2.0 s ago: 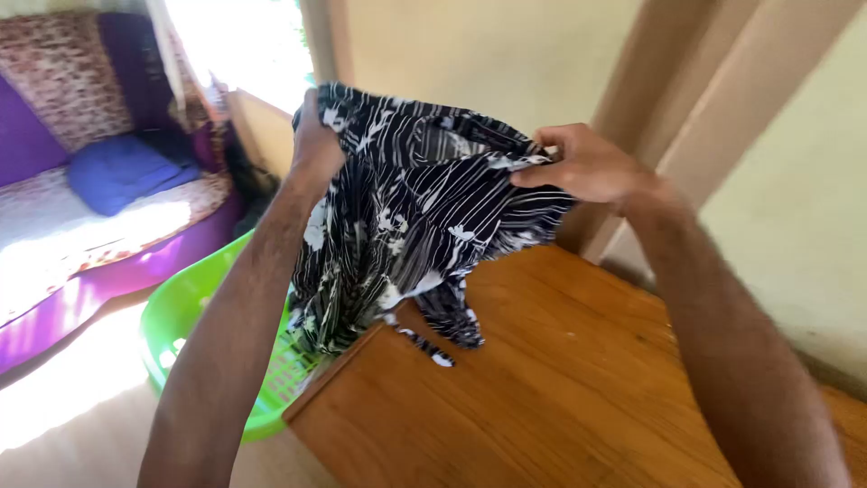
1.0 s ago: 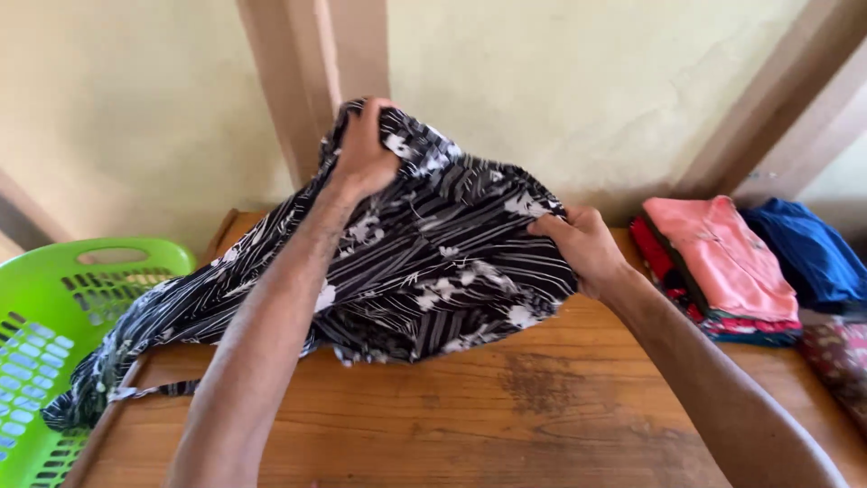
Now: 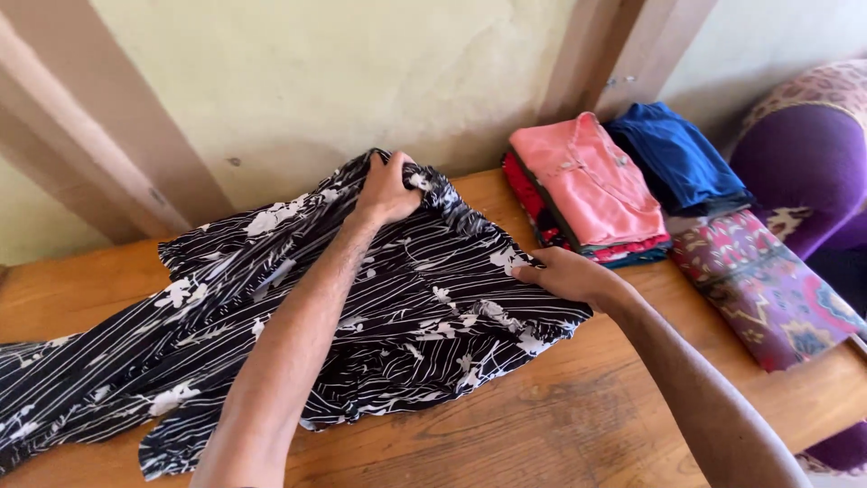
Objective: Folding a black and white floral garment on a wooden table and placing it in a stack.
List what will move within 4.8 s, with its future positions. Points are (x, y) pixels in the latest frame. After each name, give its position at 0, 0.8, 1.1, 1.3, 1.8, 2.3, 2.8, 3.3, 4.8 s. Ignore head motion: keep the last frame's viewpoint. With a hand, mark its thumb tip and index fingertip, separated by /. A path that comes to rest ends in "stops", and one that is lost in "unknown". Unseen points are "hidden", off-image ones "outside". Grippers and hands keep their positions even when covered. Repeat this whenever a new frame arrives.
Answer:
black and white striped floral dress: (257, 325) (226, 340) (217, 350) (198, 379) (223, 373) (241, 381) (262, 390) (297, 370) (271, 391)
left hand: (421, 190)/(411, 162) (402, 401)/(387, 372) (356, 390)/(369, 374) (425, 431)/(432, 407) outside/(593, 452) outside/(637, 443) outside/(714, 443) outside/(796, 463) (343, 293)/(337, 284)
right hand: (514, 273)/(519, 281) (417, 410)/(421, 376) (451, 380)/(435, 370) (503, 374)/(476, 365) (573, 384)/(561, 425) (635, 383)/(605, 409) (720, 412)/(662, 438) (767, 417)/(736, 445) (405, 284)/(403, 267)

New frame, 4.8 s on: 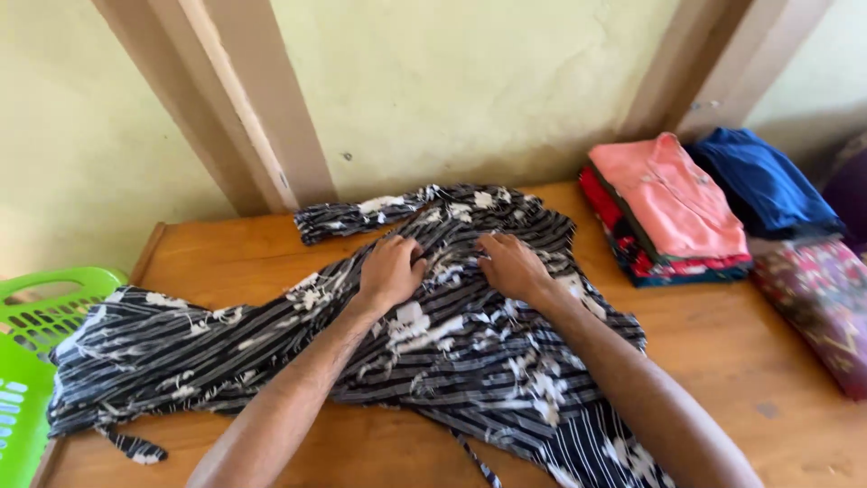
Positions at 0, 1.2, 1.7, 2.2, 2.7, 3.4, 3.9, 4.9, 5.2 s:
black and white striped floral dress: (359, 339) (359, 304) (352, 271) (346, 279) (313, 279) (332, 272) (291, 294) (295, 304) (271, 305)
left hand: (426, 263)/(420, 255) (443, 228)/(441, 209) (266, 311)/(251, 298) (111, 387)/(104, 369) (101, 238)/(33, 200) (136, 352)/(134, 328) (54, 401)/(52, 401) (172, 381)/(148, 380) (92, 343)/(127, 335)
right hand: (481, 261)/(481, 246) (502, 219)/(499, 190) (288, 305)/(276, 274) (187, 345)/(193, 337) (160, 211)/(158, 180) (181, 342)/(173, 333) (113, 376)/(103, 371) (88, 269)/(84, 274) (116, 201)/(116, 195)

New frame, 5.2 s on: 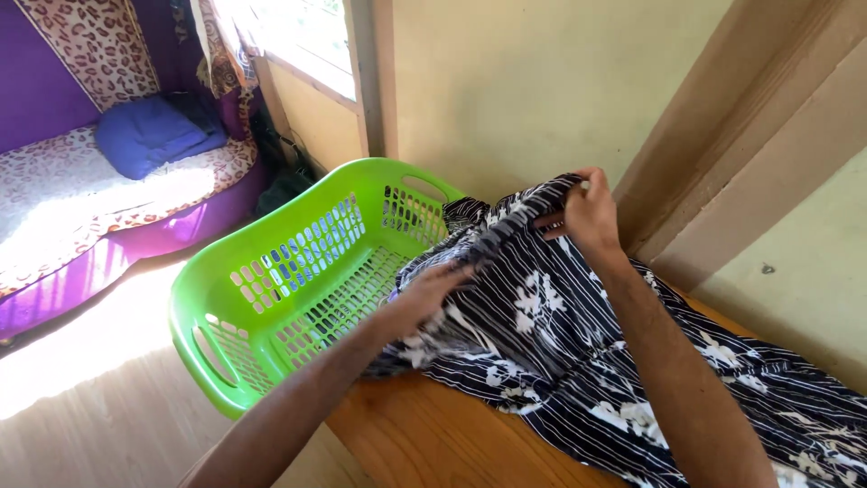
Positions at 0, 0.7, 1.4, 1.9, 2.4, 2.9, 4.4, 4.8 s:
black and white striped floral dress: (616, 366) (621, 362) (615, 355) (617, 352) (605, 338) (611, 350) (632, 388) (659, 437)
left hand: (468, 271)/(475, 276) (401, 324)/(422, 319) (457, 322)/(470, 323) (449, 321)/(432, 299) (356, 221)/(320, 198) (459, 349)/(448, 321) outside outside
right hand: (574, 184)/(569, 176) (536, 304)/(537, 301) (479, 303)/(473, 301) (517, 289)/(495, 298) (428, 191)/(429, 142) (475, 270)/(463, 242) outside outside

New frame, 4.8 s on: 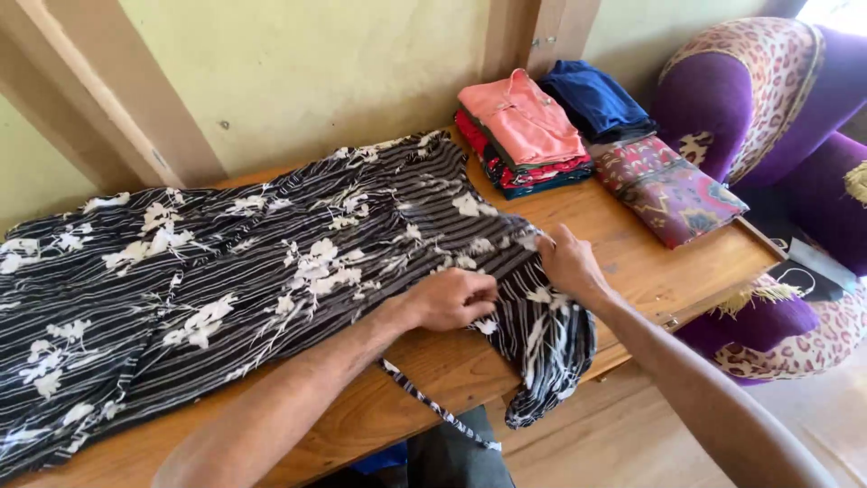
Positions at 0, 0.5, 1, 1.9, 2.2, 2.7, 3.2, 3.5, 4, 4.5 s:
black and white striped floral dress: (224, 285) (248, 297) (245, 316) (293, 299) (284, 291) (285, 279) (287, 291) (283, 290) (266, 292) (238, 313)
left hand: (490, 311)/(487, 303) (559, 342)/(553, 335) (445, 262)/(441, 259) (193, 225)/(178, 206) (191, 210)/(184, 209) (195, 213)/(174, 201) (197, 224)/(180, 208) (133, 245)/(124, 240) (56, 300)/(10, 295) (204, 283)/(194, 264)
right hand: (541, 235)/(552, 238) (599, 285)/(616, 281) (501, 256)/(510, 237) (282, 209)/(289, 205) (275, 213)/(282, 211) (267, 186)/(280, 177) (273, 177)/(283, 163) (231, 226)/(223, 209) (131, 294)/(124, 262) (228, 268)/(208, 241)

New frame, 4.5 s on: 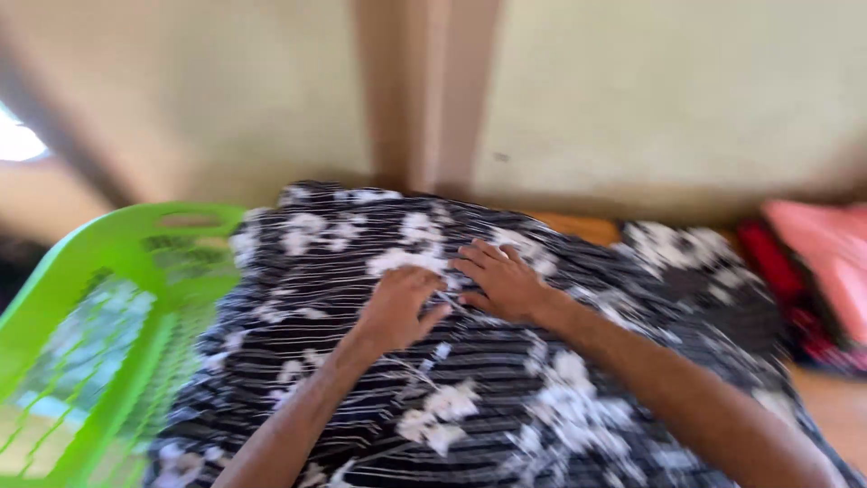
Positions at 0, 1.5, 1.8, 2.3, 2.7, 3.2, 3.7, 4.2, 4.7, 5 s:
black and white striped floral dress: (461, 352) (553, 360) (552, 375) (510, 310) (523, 313) (487, 330) (543, 426) (555, 355) (466, 312) (450, 304)
left hand: (447, 310)/(443, 286) outside outside (629, 342)/(643, 306) (580, 327)/(581, 292) (439, 322)/(448, 280) (601, 474)/(657, 440) (570, 159)/(582, 122) (543, 233)/(556, 193) (641, 291)/(634, 260)
right hand: (464, 299)/(454, 261) outside outside outside outside outside outside outside (688, 249)/(681, 214) (720, 285)/(756, 297)

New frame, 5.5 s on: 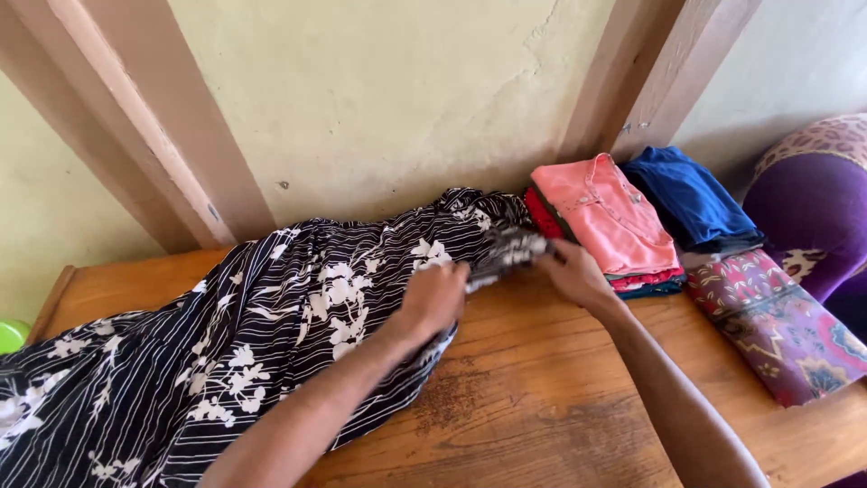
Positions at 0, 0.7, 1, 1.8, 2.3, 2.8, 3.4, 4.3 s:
black and white striped floral dress: (264, 346) (248, 345) (245, 337) (236, 353) (253, 356) (293, 333) (316, 347) (269, 364)
left hand: (454, 288)/(458, 276) (418, 200)/(420, 185) (477, 243)/(441, 240) (418, 196)/(419, 208) (453, 235)/(442, 239) (539, 384)/(543, 317) (516, 365)/(516, 356) (339, 412)/(330, 375)
right hand: (534, 263)/(542, 261) (502, 154)/(501, 170) (486, 162)/(483, 172) (476, 199)/(474, 203) (573, 155)/(581, 158) (669, 369)/(714, 372) (734, 427)/(739, 432) (374, 395)/(369, 366)

